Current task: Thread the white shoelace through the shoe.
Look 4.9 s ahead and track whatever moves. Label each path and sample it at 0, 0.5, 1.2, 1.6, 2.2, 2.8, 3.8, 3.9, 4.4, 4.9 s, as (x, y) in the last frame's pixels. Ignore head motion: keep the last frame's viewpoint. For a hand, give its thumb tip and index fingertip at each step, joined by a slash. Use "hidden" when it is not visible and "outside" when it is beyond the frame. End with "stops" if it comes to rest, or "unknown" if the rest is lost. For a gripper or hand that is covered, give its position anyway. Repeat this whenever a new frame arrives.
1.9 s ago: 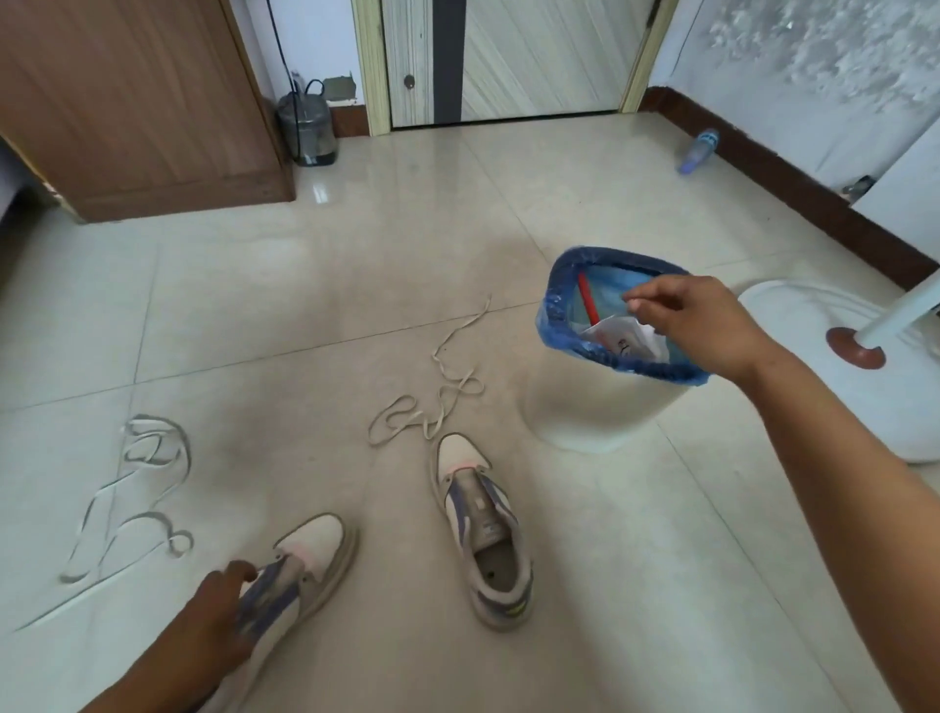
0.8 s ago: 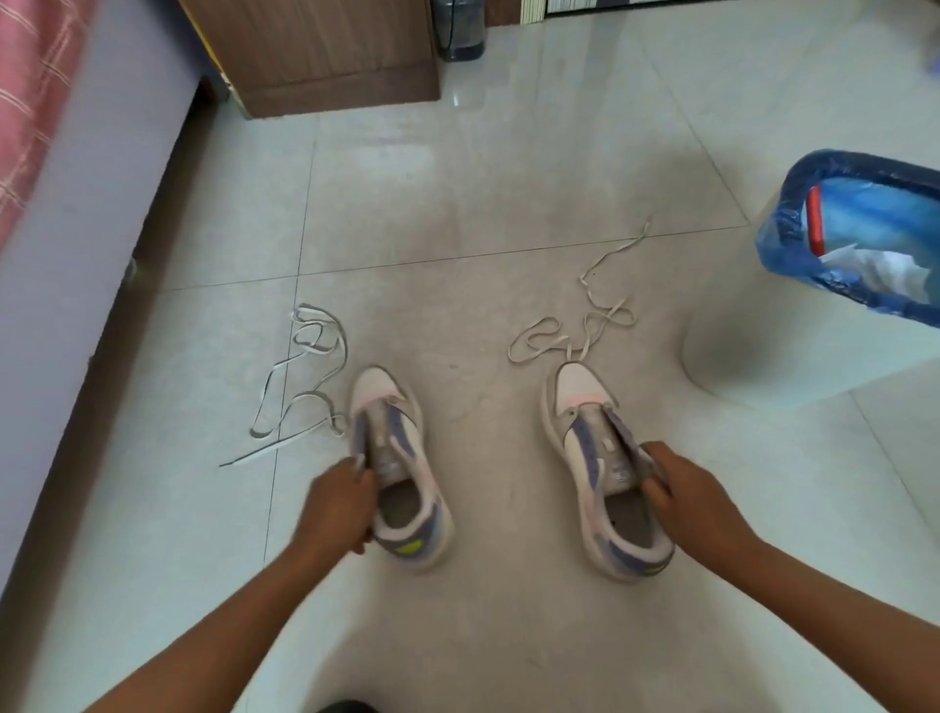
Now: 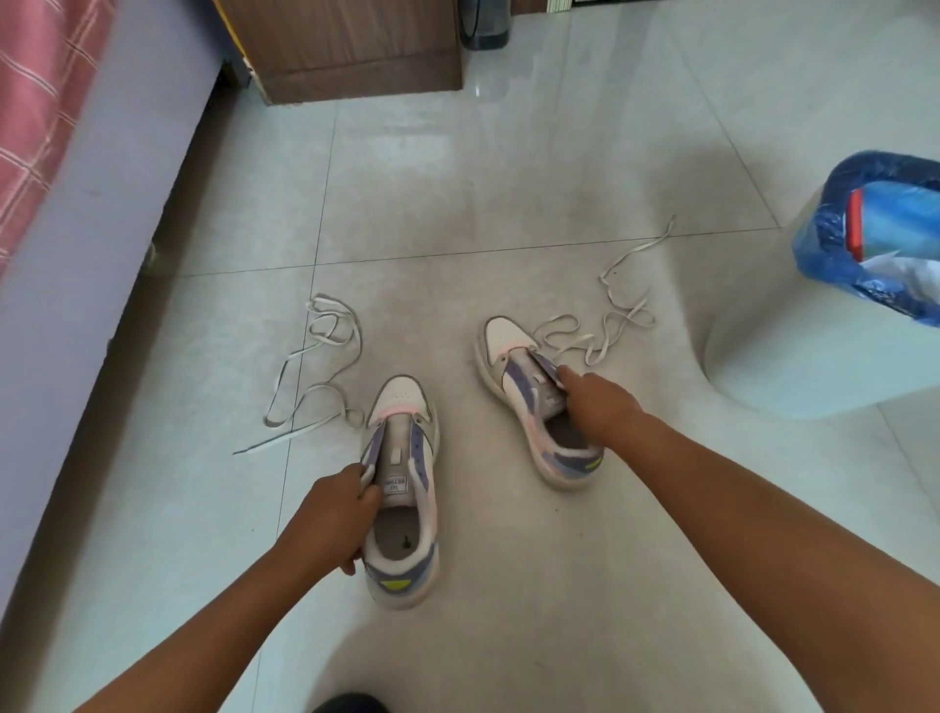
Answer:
white and purple sneaker: (399, 488) (448, 562) (416, 499) (407, 494) (409, 492) (428, 513) stops
white and purple sneaker: (539, 401) (614, 549) (540, 306) (553, 492) stops
white shoelace: (609, 316) (609, 316) (609, 316) (609, 316) (639, 315) (700, 441) (645, 389) (635, 429) (594, 372) (675, 386)
left hand: (371, 486)/(377, 491) (434, 567)/(424, 517) (397, 500)/(393, 480) (396, 496)/(386, 488) (391, 487)/(370, 451) (701, 470)/(689, 451) (526, 375)/(514, 408) (538, 385)/(525, 417) (459, 347)/(450, 375) (481, 360)/(485, 347)
right hand: (568, 395)/(560, 374) (637, 555)/(626, 488) (564, 311)/(558, 269) (574, 478)/(567, 441) (681, 327)/(676, 342) (654, 482)/(648, 488) (721, 396)/(725, 413) (698, 401)/(684, 418) (697, 367)/(706, 408) (689, 362)/(695, 400)

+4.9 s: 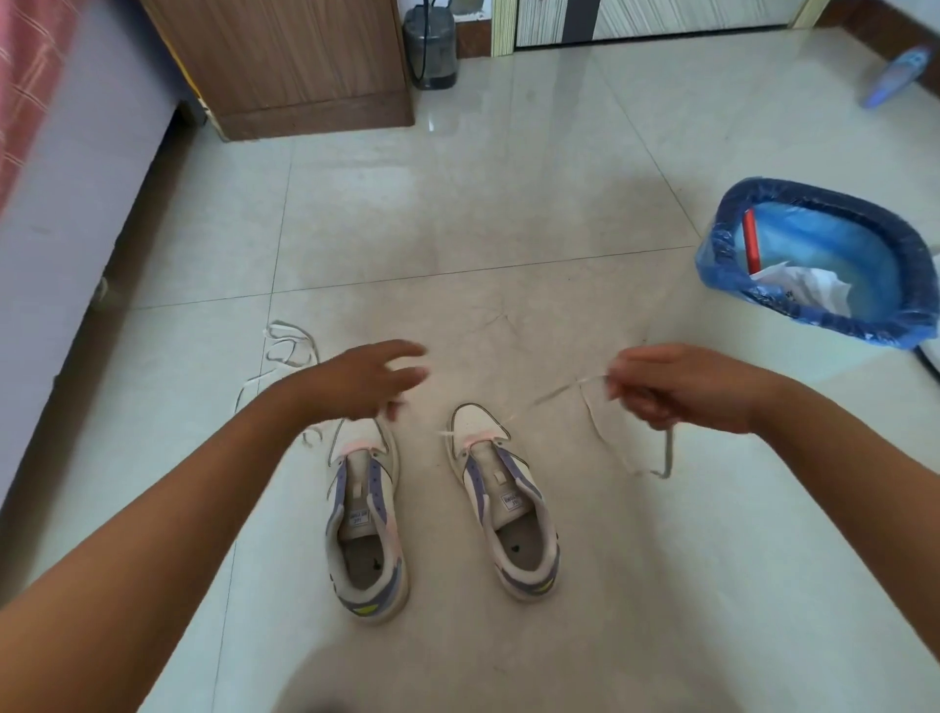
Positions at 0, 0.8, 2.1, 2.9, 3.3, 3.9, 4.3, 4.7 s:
white shoelace: (585, 385) (505, 385) (460, 358) (479, 386) (483, 321) (461, 325) stops
left hand: (424, 373)/(429, 362) (354, 349)/(354, 376) (458, 312)/(482, 316) (483, 381)/(480, 387) (438, 353)/(451, 367) (440, 428)/(437, 427) (455, 451)/(446, 442) (459, 453)/(447, 445)
right hand: (606, 365)/(613, 399) (678, 421)/(675, 444) (468, 352)/(464, 376) (482, 353)/(483, 364) (492, 228)/(492, 233) (510, 402)/(499, 407) (507, 435)/(506, 427) (501, 443)/(506, 431)

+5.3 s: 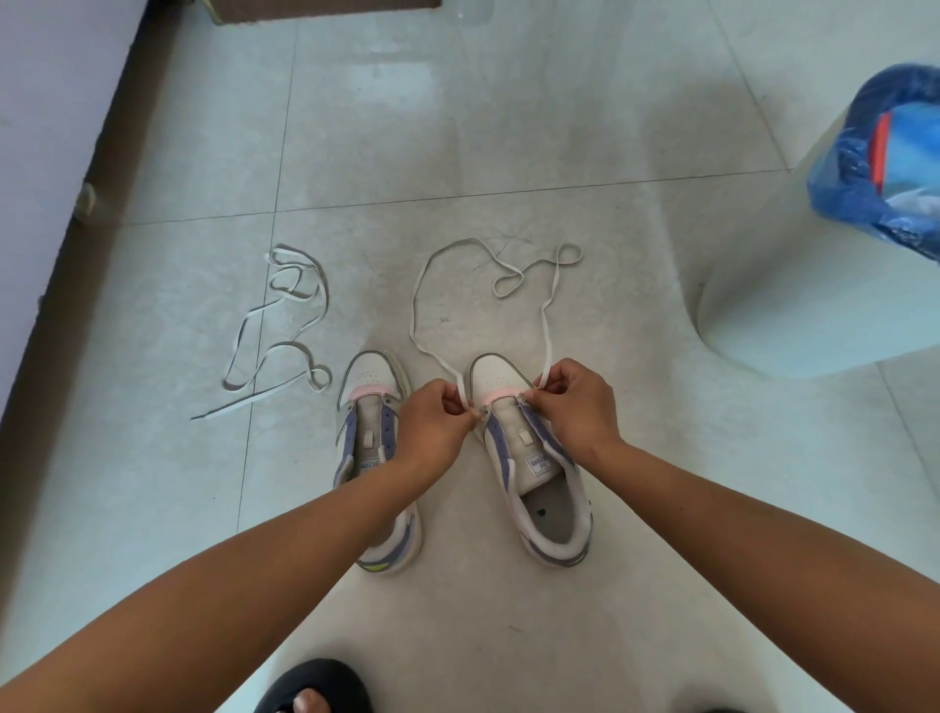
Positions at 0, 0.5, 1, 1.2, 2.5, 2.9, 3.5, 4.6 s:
white and purple sneaker: (533, 460) (532, 461) (529, 462) (533, 470) (522, 475) (519, 474) (517, 476) (498, 456)
left hand: (478, 410)/(467, 407) (483, 410)/(471, 406) (482, 402)/(476, 414) (503, 413)/(488, 409) (478, 436)/(490, 446) (481, 434)/(494, 441) (481, 435)/(499, 423) (488, 465)/(475, 458)
right hand: (527, 394)/(540, 394) (527, 393)/(541, 389) (529, 392)/(535, 401) (522, 402)/(524, 402) (506, 420)/(501, 423) (506, 432)/(500, 420) (508, 427)/(505, 404) (498, 473)/(498, 452)

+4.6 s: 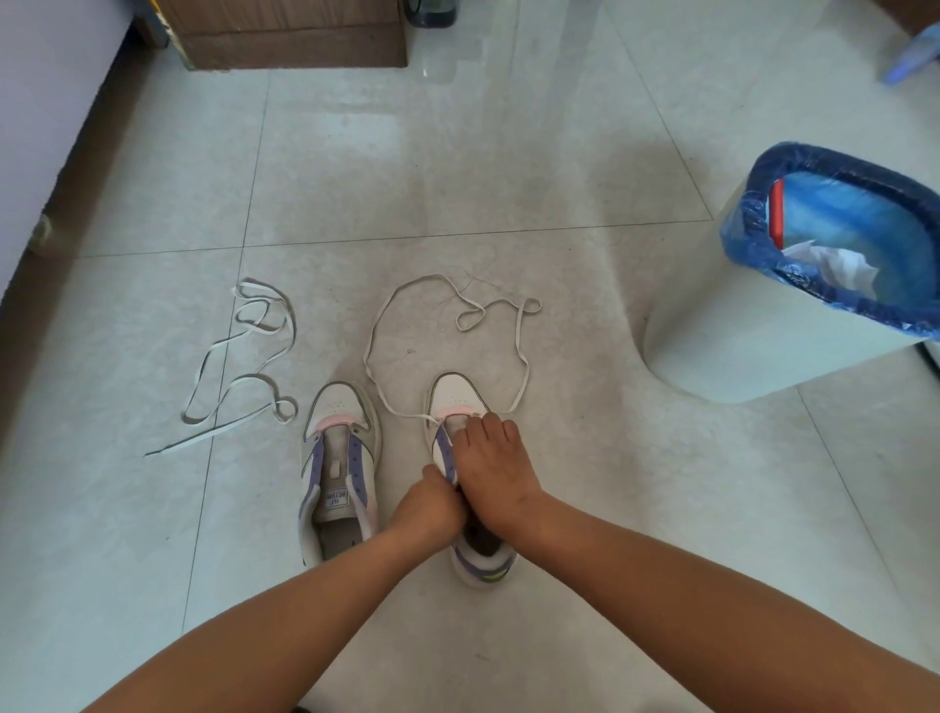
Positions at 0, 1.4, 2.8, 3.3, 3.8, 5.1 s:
white and purple sneaker: (464, 482) (469, 494) (466, 477) (454, 463) (454, 463) (456, 449)
white shoelace: (463, 301) (467, 319) (456, 516) (457, 456) (459, 458) (451, 434)
left hand: (454, 492)/(442, 486) (456, 446)/(468, 479) (450, 467)/(437, 472) (498, 498)/(515, 544) (428, 357)/(422, 357) (462, 456)/(430, 456)
right hand: (464, 499)/(464, 477) (441, 440)/(438, 437) (461, 655)/(441, 679) (501, 439)/(467, 477) (458, 464)/(440, 479) (463, 462)/(458, 483)

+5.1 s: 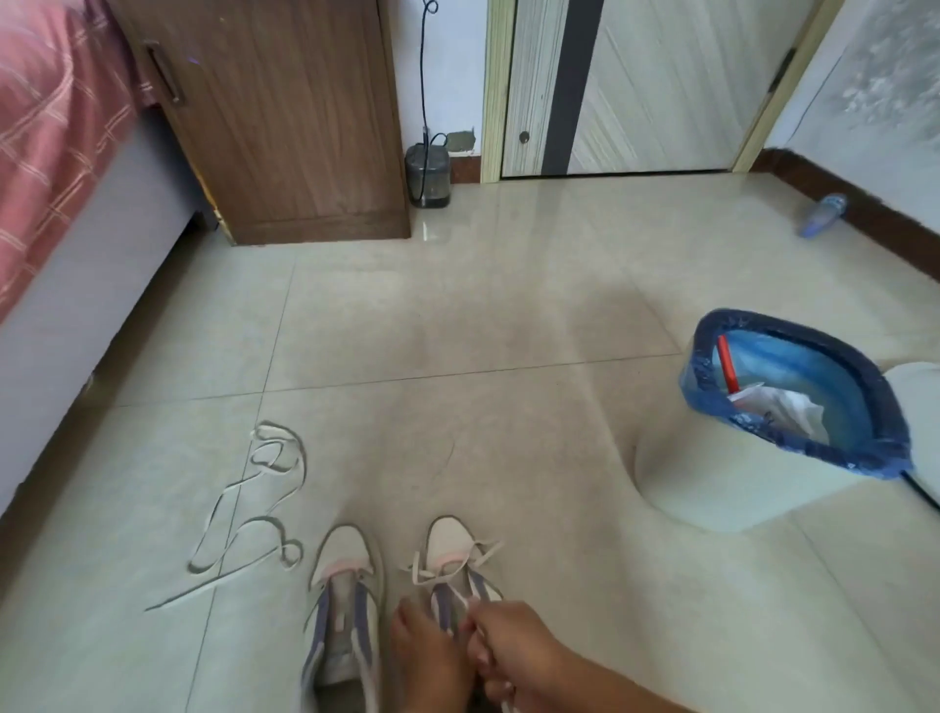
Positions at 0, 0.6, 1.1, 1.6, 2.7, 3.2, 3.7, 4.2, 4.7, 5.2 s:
white and purple sneaker: (460, 595) (470, 535) (528, 538) outside outside outside outside stops
white shoelace: (455, 584) (467, 579) (542, 554) outside outside outside outside outside outside outside
left hand: (466, 603)/(433, 603) (434, 540)/(433, 491) (502, 533)/(503, 488) outside/(654, 686) (707, 711)/(677, 709) outside/(682, 711) (696, 646)/(689, 638) (669, 639)/(666, 638) (678, 672)/(674, 672) (659, 643)/(654, 637)
right hand: (467, 613)/(463, 639) (459, 686)/(455, 711) (560, 627)/(543, 675) outside outside outside outside (729, 712)/(730, 702) outside outside

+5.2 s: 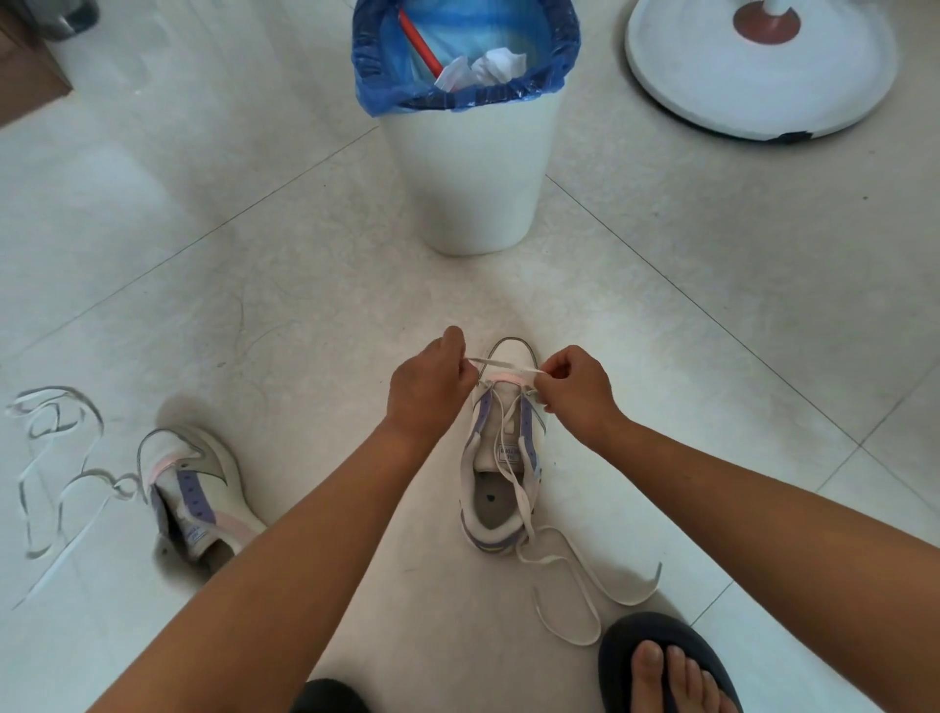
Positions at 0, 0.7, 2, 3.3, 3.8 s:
white and purple sneaker: (502, 447) (502, 447) (482, 412) (481, 425) (485, 433)
white shoelace: (519, 492) (519, 495) (487, 419) (529, 480) (537, 477)
left hand: (457, 358)/(454, 356) (470, 368)/(464, 364) (529, 432)/(460, 399) (451, 362)/(448, 358) (438, 371)/(442, 379)
right hand: (539, 378)/(540, 373) (536, 377)/(538, 365) (511, 481)/(497, 465) (481, 359)/(482, 367) (487, 361)/(490, 363)

